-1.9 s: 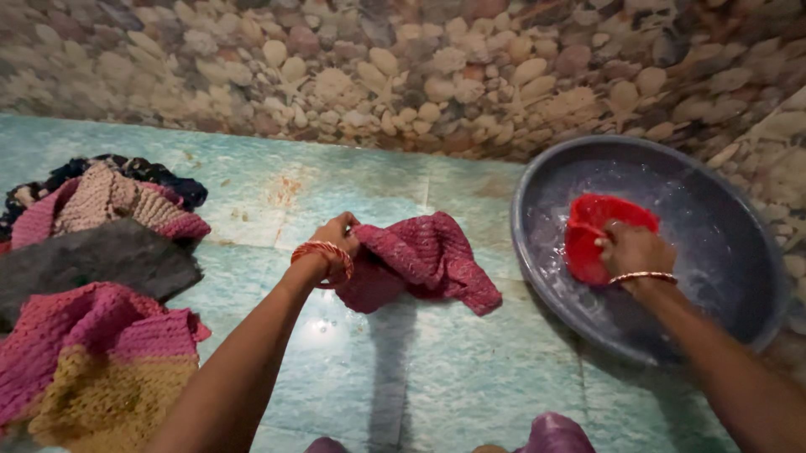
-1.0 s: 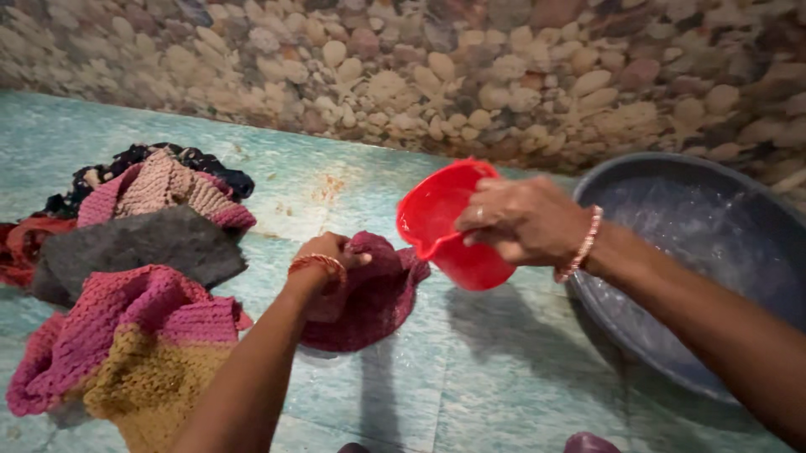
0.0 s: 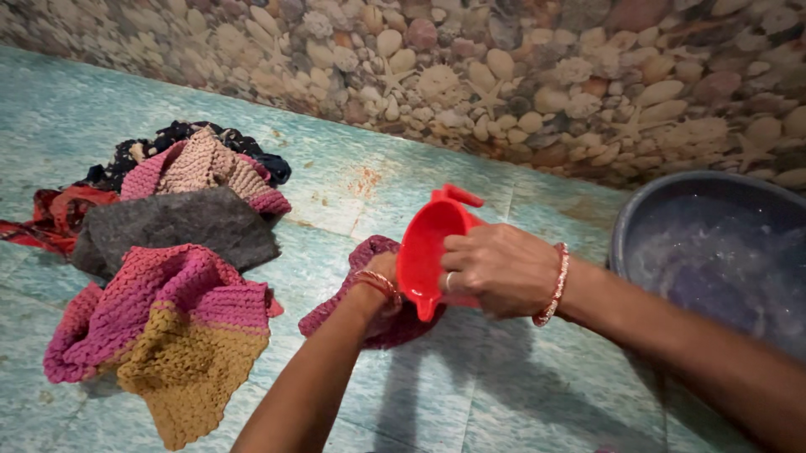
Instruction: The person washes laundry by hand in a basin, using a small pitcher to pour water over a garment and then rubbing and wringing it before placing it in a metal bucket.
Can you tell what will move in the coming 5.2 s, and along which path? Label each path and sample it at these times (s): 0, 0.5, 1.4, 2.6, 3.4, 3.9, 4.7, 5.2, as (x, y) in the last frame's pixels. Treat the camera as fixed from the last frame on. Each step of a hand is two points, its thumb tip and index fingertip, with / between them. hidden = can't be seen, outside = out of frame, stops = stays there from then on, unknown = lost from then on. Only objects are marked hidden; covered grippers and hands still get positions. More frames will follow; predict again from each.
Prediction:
dark pink knitted garment: (378, 299) (397, 283) (413, 201) (406, 147) (429, 132) (485, 151) outside outside
small red plastic pitcher: (441, 254) (533, 282) (547, 289) stops
left hand: (408, 273)/(406, 272) (376, 204)/(384, 196) (349, 215)/(316, 208) (431, 241)/(388, 188) (444, 203)/(377, 179) (478, 230)/(421, 200) (570, 224)/(492, 180) (751, 318)/(681, 207)
right hand: (471, 291)/(463, 287) (508, 307)/(514, 292) (446, 204)/(463, 195) (393, 190)/(406, 151) (482, 191)/(460, 186) (481, 196)/(451, 193) (608, 170)/(525, 192) (765, 246)/(732, 249)

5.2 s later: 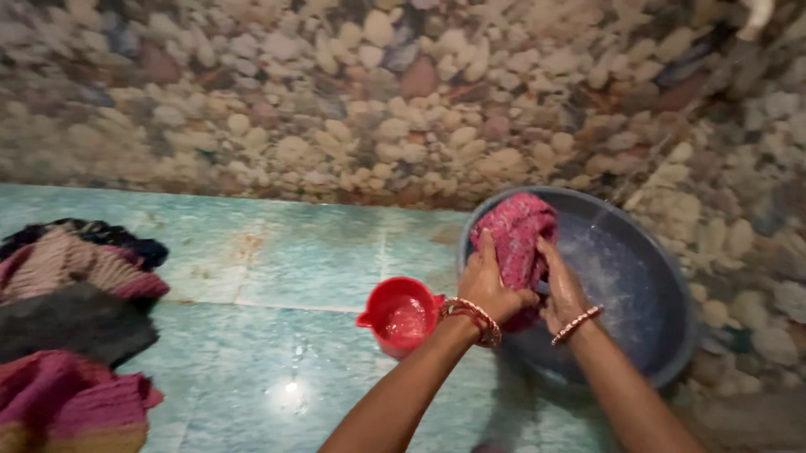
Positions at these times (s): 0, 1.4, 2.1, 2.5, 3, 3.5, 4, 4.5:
dark pink knitted garment: (516, 239) (554, 268) (543, 315) (543, 315) hidden hidden hidden hidden
left hand: (536, 300)/(480, 227) (518, 301)/(516, 289) (498, 280)/(494, 281) (343, 281)/(333, 282) outside outside outside outside
right hand: (541, 244)/(535, 249) (517, 300)/(516, 306) (488, 249)/(496, 259) (337, 261)/(336, 251) outside outside outside outside

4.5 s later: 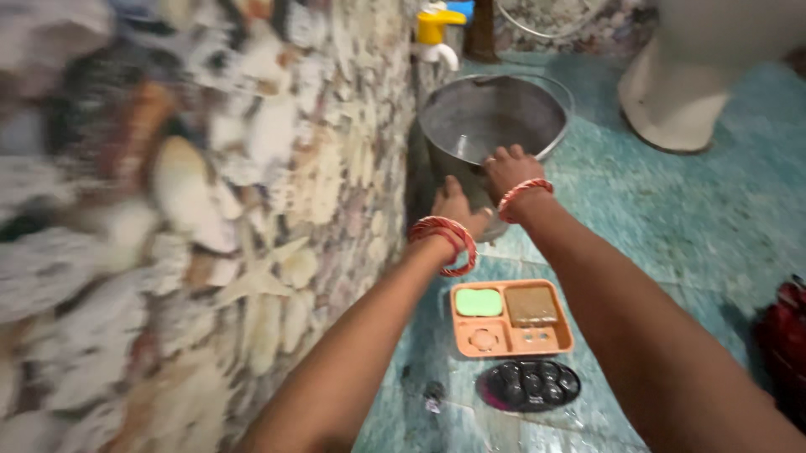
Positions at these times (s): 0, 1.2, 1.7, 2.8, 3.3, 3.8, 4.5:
metal bucket: (489, 145) (555, 229) (633, 309) (647, 321) (660, 303) stops
orange soap tray with soap bars: (510, 318) (510, 318) (510, 318) (510, 318) (562, 441) (492, 391) (432, 315)
black scrub brush: (528, 385) (528, 385) (528, 385) (528, 385) (528, 385) (528, 385) outside
left hand: (487, 213)/(445, 173) (517, 243)/(471, 224) (558, 314)/(522, 273) (661, 421)/(676, 382) (617, 429)/(677, 369) (473, 331)/(512, 292) (410, 339)/(420, 302)
right hand: (486, 185)/(493, 168) (562, 291)/(568, 287) (644, 392)/(636, 382) outside outside/(603, 451) (498, 442)/(522, 429) outside/(499, 445)

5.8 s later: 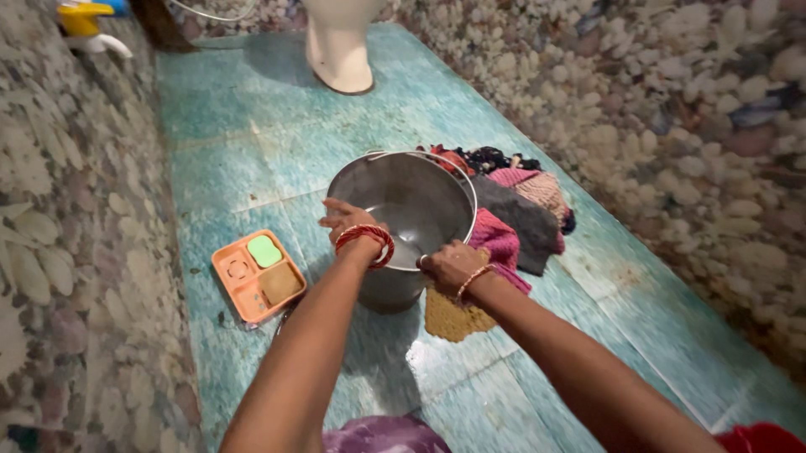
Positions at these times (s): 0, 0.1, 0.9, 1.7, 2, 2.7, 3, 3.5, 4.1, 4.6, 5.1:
small red plastic pitcher: (762, 442) (762, 442) (762, 442) (762, 442) (762, 442) outside outside stops
metal bucket: (401, 226) (406, 239) (595, 346) (748, 368) (726, 359) (728, 366) (723, 363) outside outside outside outside
left hand: (382, 226)/(324, 204) (374, 228)/(322, 207) (526, 335)/(516, 307) (664, 306)/(662, 287) (666, 304)/(661, 287) (660, 309)/(671, 281) (659, 306)/(670, 281) outside outside outside outside
right hand: (432, 276)/(432, 274) (443, 291)/(446, 287) (649, 450)/(648, 442) outside outside outside outside outside outside outside outside

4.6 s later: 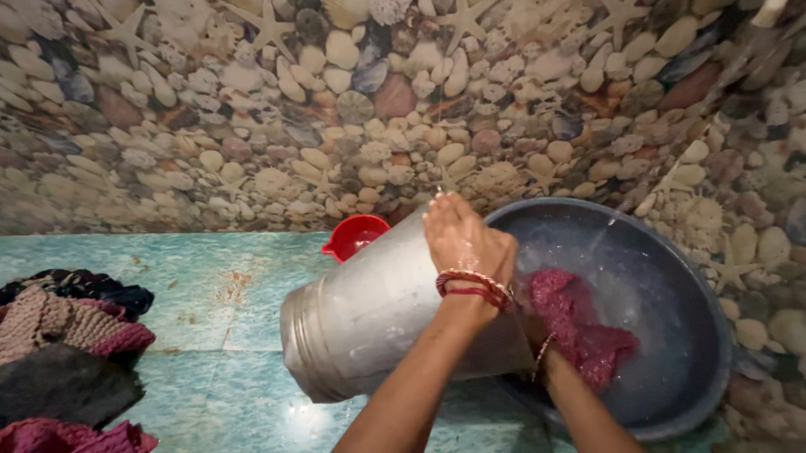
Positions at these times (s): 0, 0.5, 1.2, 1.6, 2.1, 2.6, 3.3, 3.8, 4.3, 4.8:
dark pink knitted garment: (573, 327) (573, 327) (573, 327) (573, 327) (573, 327) (573, 327) (573, 327) (573, 327) (546, 315) (541, 312)
metal bucket: (403, 306) (417, 291) (462, 282) (410, 294) (388, 286) (222, 270) (180, 250) (160, 253) stops
left hand: (487, 232)/(445, 191) (532, 220)/(490, 178) (603, 268)/(569, 206) (500, 249)/(466, 186) (345, 265)/(317, 217) (85, 294)/(76, 256) (152, 295)/(106, 318) (302, 289)/(272, 288) (509, 350)/(493, 311) (519, 347)/(513, 299)
right hand: (510, 303)/(504, 291) (516, 311)/(513, 299) (527, 316)/(525, 297) (516, 301)/(514, 278) (469, 292)/(476, 261) (280, 264)/(280, 234) (200, 236)/(233, 220) (428, 266)/(447, 248) (516, 330)/(534, 302) (527, 316)/(546, 299)

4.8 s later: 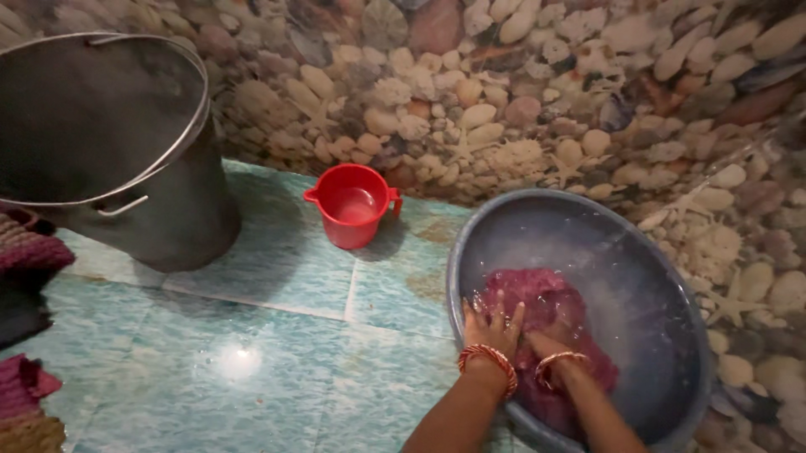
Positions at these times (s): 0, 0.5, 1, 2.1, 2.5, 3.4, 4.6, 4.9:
dark pink knitted garment: (542, 321) (569, 319) (534, 324) (599, 257) (574, 310) (563, 325) (546, 333) (537, 327)
left hand: (515, 356)/(520, 302) (478, 262)/(478, 253) (500, 358)/(503, 322) (592, 185)/(577, 197) (534, 309)/(521, 280) (515, 333)/(509, 328) (502, 341)/(493, 326) (499, 372)/(495, 343)
right hand: (521, 321)/(542, 306) (599, 280)/(602, 293) (504, 338)/(527, 310) (676, 263)/(678, 241) (627, 279)/(637, 271) (538, 298)/(539, 291) (537, 316)/(536, 304) (527, 328)/(535, 313)

